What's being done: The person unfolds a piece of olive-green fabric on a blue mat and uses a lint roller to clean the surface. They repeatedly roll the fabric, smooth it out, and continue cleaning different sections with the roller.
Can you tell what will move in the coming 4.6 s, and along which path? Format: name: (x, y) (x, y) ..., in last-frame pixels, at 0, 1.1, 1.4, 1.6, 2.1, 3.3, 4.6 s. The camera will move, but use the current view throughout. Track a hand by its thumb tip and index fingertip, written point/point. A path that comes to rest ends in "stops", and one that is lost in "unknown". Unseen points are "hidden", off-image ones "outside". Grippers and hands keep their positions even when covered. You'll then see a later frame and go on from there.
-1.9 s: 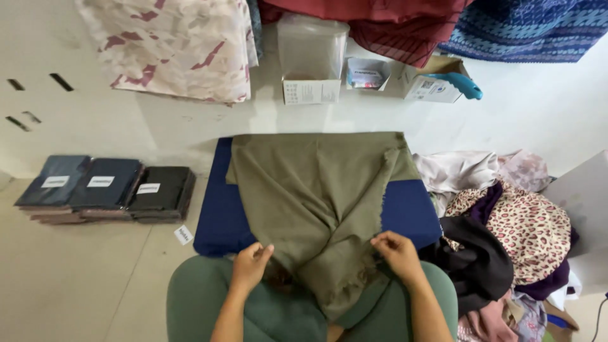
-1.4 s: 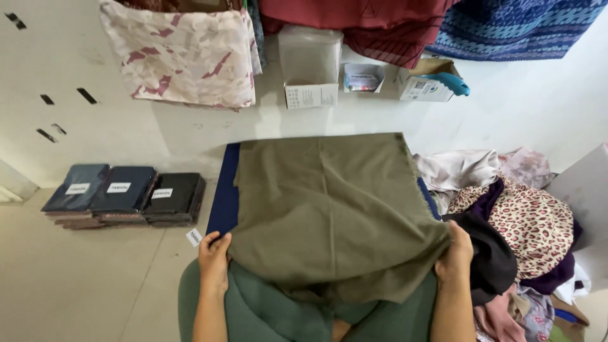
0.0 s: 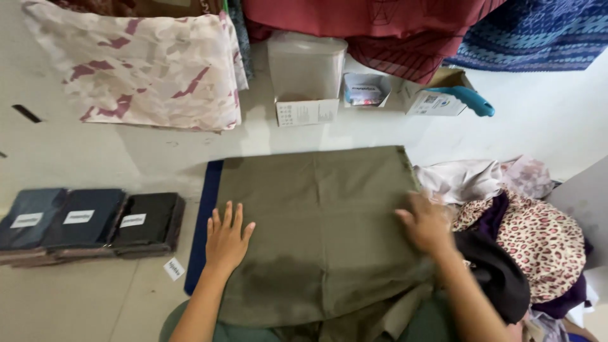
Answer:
blue lint roller: (458, 95) (447, 91) (439, 122) (307, 241) (229, 186) (319, 245) (341, 225)
left hand: (253, 224)/(242, 207) (253, 200)/(249, 185) (234, 208)/(234, 198) (218, 206)/(221, 197) (202, 208)/(200, 196) (257, 217)/(244, 199) (262, 219)/(251, 200)
right hand: (395, 213)/(406, 195) (458, 95)/(463, 90) (454, 161)/(452, 152) (336, 259)/(329, 238) (241, 205)/(235, 189) (328, 275)/(326, 249) (348, 260)/(350, 234)

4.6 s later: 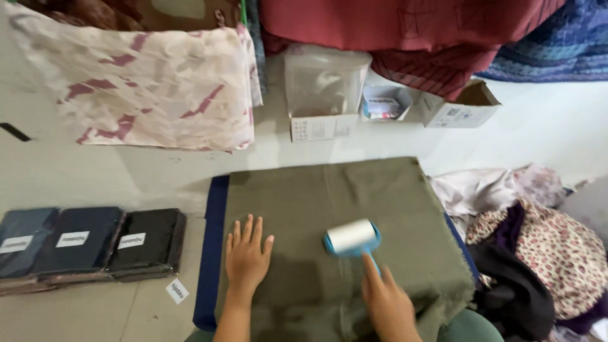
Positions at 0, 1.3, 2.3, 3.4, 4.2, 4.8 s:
olive-green fabric: (337, 255) (337, 255) (337, 255) (336, 265) (336, 278) (349, 276)
blue lint roller: (354, 242) (420, 224) (474, 217) (476, 111) stops
left hand: (271, 239)/(259, 219) (269, 240)/(257, 221) (267, 241)/(254, 221) (222, 280)/(212, 280) outside/(209, 341) (187, 208)/(186, 212)
right hand: (364, 281)/(365, 253) (428, 256)/(431, 234) (500, 258)/(501, 230) (461, 267)/(471, 270) (454, 296)/(454, 286) (495, 194)/(492, 190)

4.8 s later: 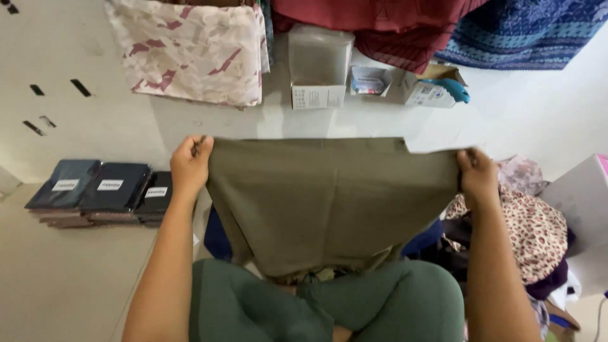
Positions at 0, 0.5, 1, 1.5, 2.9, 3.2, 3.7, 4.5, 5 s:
olive-green fabric: (331, 201) (324, 189) (321, 193) (322, 190) (322, 190) (322, 190) (334, 186) stops
blue lint roller: (445, 85) (445, 85) (445, 85) (445, 85) (445, 85) (445, 85) (441, 75) (268, 167) (287, 191)
left hand: (210, 140)/(208, 146) (234, 126)/(228, 131) (246, 143)/(239, 147) (238, 197)/(230, 211) (278, 180)/(272, 167) (261, 182)/(250, 171) (264, 181)/(249, 168) (230, 172)/(234, 167) (245, 173)/(240, 167)
right hand: (458, 151)/(457, 149) (416, 123)/(422, 130) (398, 144)/(406, 147) (413, 204)/(423, 217) (343, 189)/(344, 172) (402, 179)/(411, 171) (449, 75)/(459, 70) (279, 185)/(277, 170) (299, 217)/(293, 197)

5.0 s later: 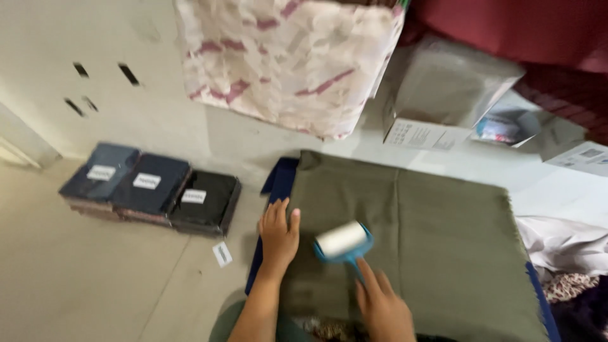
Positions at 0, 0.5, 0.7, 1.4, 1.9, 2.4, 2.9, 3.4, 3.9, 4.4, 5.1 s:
blue lint roller: (345, 246) (365, 190) (361, 184) (419, 217) (415, 215) (416, 214) (416, 215) (423, 227) (421, 216) (436, 271) (443, 196)
left hand: (296, 212)/(289, 200) (303, 220)/(292, 203) (303, 221)/(291, 204) (307, 207)/(301, 196) (309, 166)/(302, 164) (296, 159)/(294, 161) (230, 206)/(238, 216) (262, 215)/(261, 215) (339, 240)/(329, 212) (335, 243)/(327, 214) (335, 245)/(327, 219)
right hand: (356, 285)/(353, 261) (369, 219)/(374, 200) (365, 212)/(369, 193) (426, 255)/(433, 231) (414, 249)/(424, 228) (414, 250)/(425, 228) (414, 249)/(424, 228) (427, 266)/(433, 241) (431, 243)/(433, 229) (450, 314)/(452, 282) (447, 227)/(456, 205)

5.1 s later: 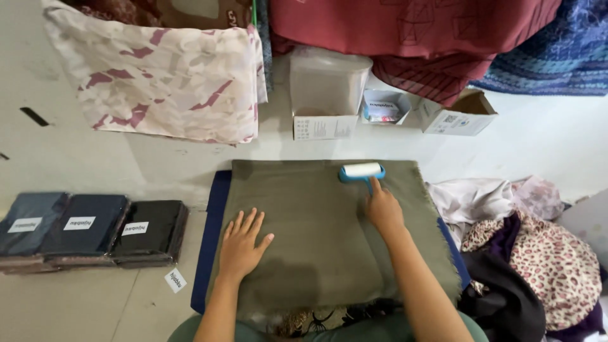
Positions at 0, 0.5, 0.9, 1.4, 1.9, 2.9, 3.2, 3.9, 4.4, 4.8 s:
olive-green fabric: (333, 233) (333, 233) (333, 233) (333, 233) (333, 233) (327, 235) (328, 241) (331, 217) (331, 226) (332, 229)
blue lint roller: (362, 174) (425, 250) (396, 166) (449, 274) (485, 103) (480, 123) stops
left hand: (272, 236)/(263, 215) (271, 237)/(261, 213) (271, 236)/(261, 213) (266, 237)/(258, 215) (216, 245)/(203, 239) (214, 309)/(190, 329) (200, 299)/(197, 308) (213, 257)/(205, 273) (216, 298)/(210, 304) (296, 263)/(297, 248)
right hand: (369, 200)/(373, 179) (434, 285)/(440, 260) (402, 187)/(405, 169) (465, 314)/(465, 284) (488, 125)/(492, 109) (445, 294)/(462, 291) (456, 290)/(466, 284) (452, 243)/(453, 239) (450, 264)/(449, 255) (380, 253)/(375, 231)

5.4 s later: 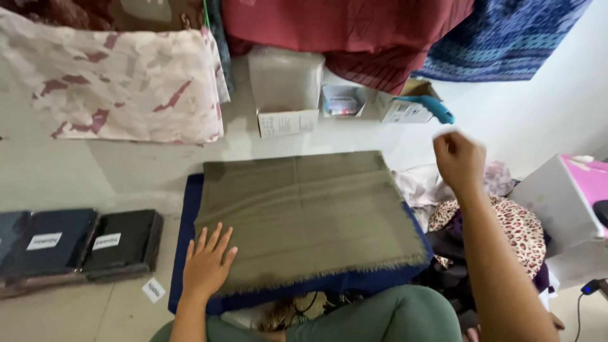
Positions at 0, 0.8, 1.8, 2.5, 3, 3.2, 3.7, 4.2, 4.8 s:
blue lint roller: (426, 103) (304, 255) (347, 231) (414, 245) (437, 108) (426, 93) (429, 105) stops
left hand: (237, 250)/(232, 229) (223, 248)/(220, 231) (223, 252)/(221, 233) (223, 252)/(221, 233) (223, 249)/(219, 232) (222, 247)/(218, 231) (221, 305)/(222, 285) (212, 283)/(212, 284) (207, 267)/(209, 267)
right hand: (437, 142)/(436, 149) (343, 254)/(328, 237) (376, 233)/(362, 219) (452, 254)/(434, 236) (463, 145)/(469, 124) (438, 112)/(450, 97) (371, 267)/(367, 243) (372, 274)/(363, 254) (375, 266)/(365, 252)

